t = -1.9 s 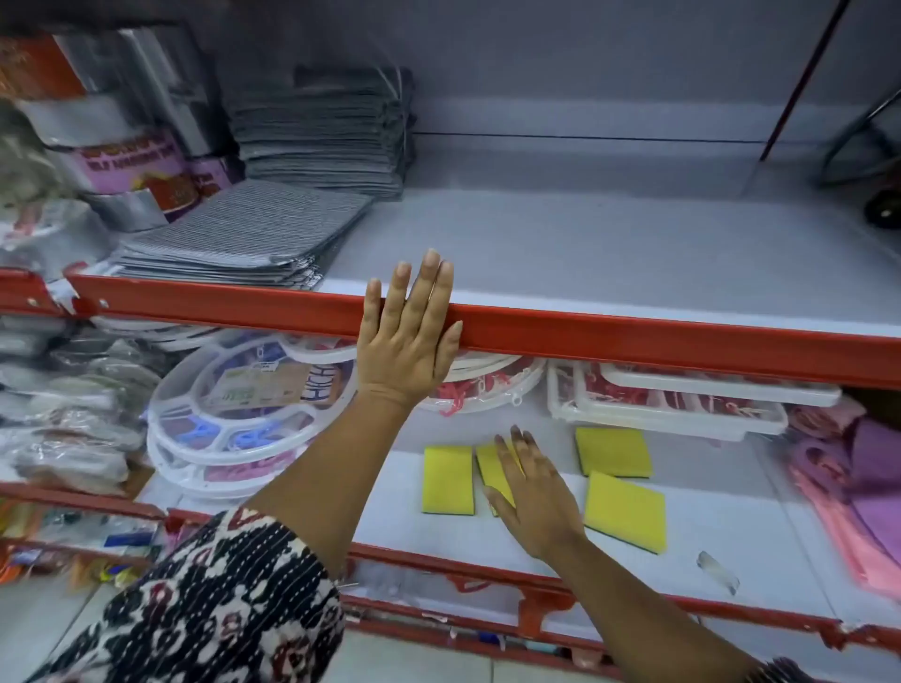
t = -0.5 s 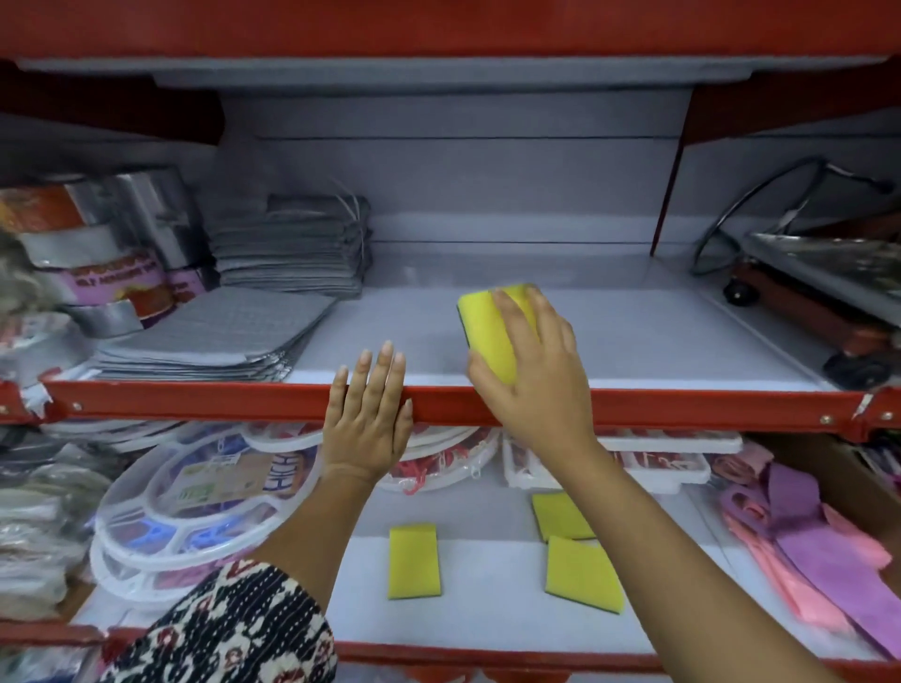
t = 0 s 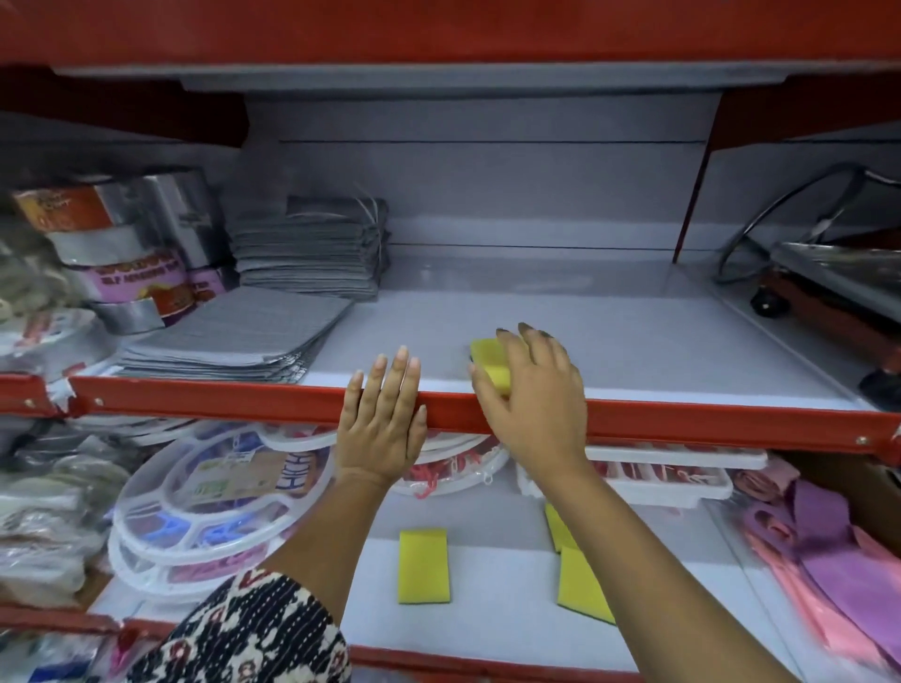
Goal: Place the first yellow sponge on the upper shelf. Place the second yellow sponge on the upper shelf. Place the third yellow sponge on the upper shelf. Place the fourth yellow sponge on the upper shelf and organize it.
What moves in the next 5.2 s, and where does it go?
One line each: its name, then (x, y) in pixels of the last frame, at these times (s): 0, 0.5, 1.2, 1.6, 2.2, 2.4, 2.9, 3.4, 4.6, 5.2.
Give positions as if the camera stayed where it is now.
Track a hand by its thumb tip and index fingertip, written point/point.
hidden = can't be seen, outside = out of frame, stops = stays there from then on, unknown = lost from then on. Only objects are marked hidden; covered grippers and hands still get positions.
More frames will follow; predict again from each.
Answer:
yellow sponge: (424, 566) (416, 564) (453, 545) (548, 367) (568, 363) (583, 368) stops
yellow sponge: (586, 586) (586, 586) (586, 586) (586, 586) (586, 586) (586, 586) (593, 581) (587, 564) (651, 367) (664, 372)
right hand: (479, 377)/(499, 349) (395, 566)/(419, 519) (438, 570)/(445, 503) (525, 386)/(536, 320) (575, 354)/(575, 331) (596, 465)/(596, 446) (584, 617)/(591, 552) (573, 594)/(589, 528) (646, 369)/(653, 362) (585, 547)/(570, 497)

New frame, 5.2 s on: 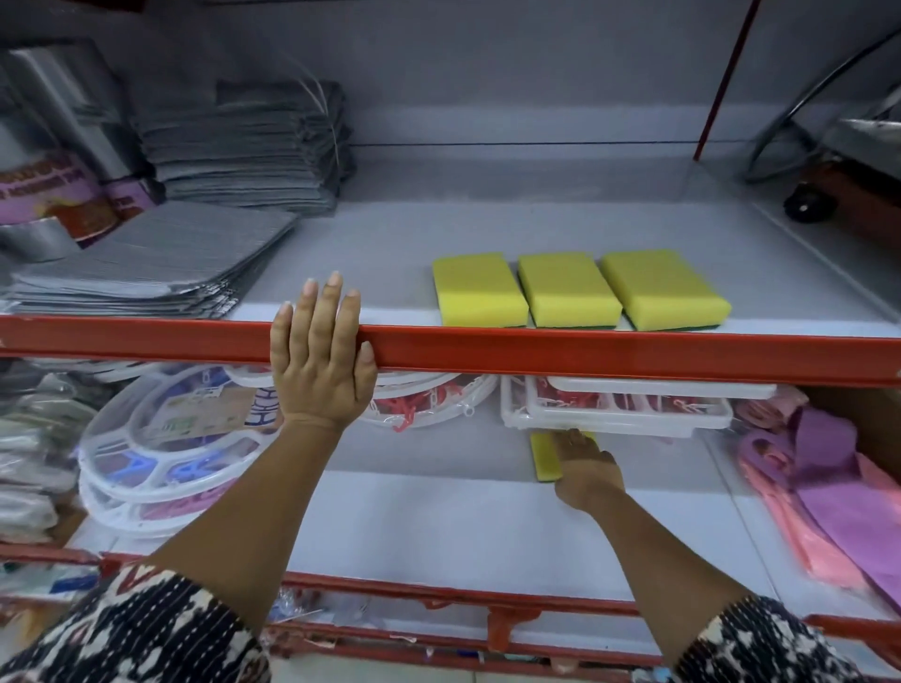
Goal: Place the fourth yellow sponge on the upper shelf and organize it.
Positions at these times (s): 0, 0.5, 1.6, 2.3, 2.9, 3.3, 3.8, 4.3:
yellow sponge: (556, 455) (549, 495) (491, 557) (484, 556) (565, 522) (751, 303) (758, 296) (782, 299)
left hand: (358, 336)/(343, 284) (356, 338)/(341, 284) (359, 334)/(341, 280) (359, 335)/(341, 281) (359, 336)/(338, 283) (362, 338)/(339, 283) (363, 337)/(342, 288) (513, 270)/(491, 288)
right hand: (567, 478)/(555, 427) (540, 523)/(565, 471) (515, 564)/(499, 527) (508, 564)/(482, 527) (576, 521)/(579, 506) (775, 293)/(787, 272) (780, 279)/(791, 274) (548, 288)/(549, 302)

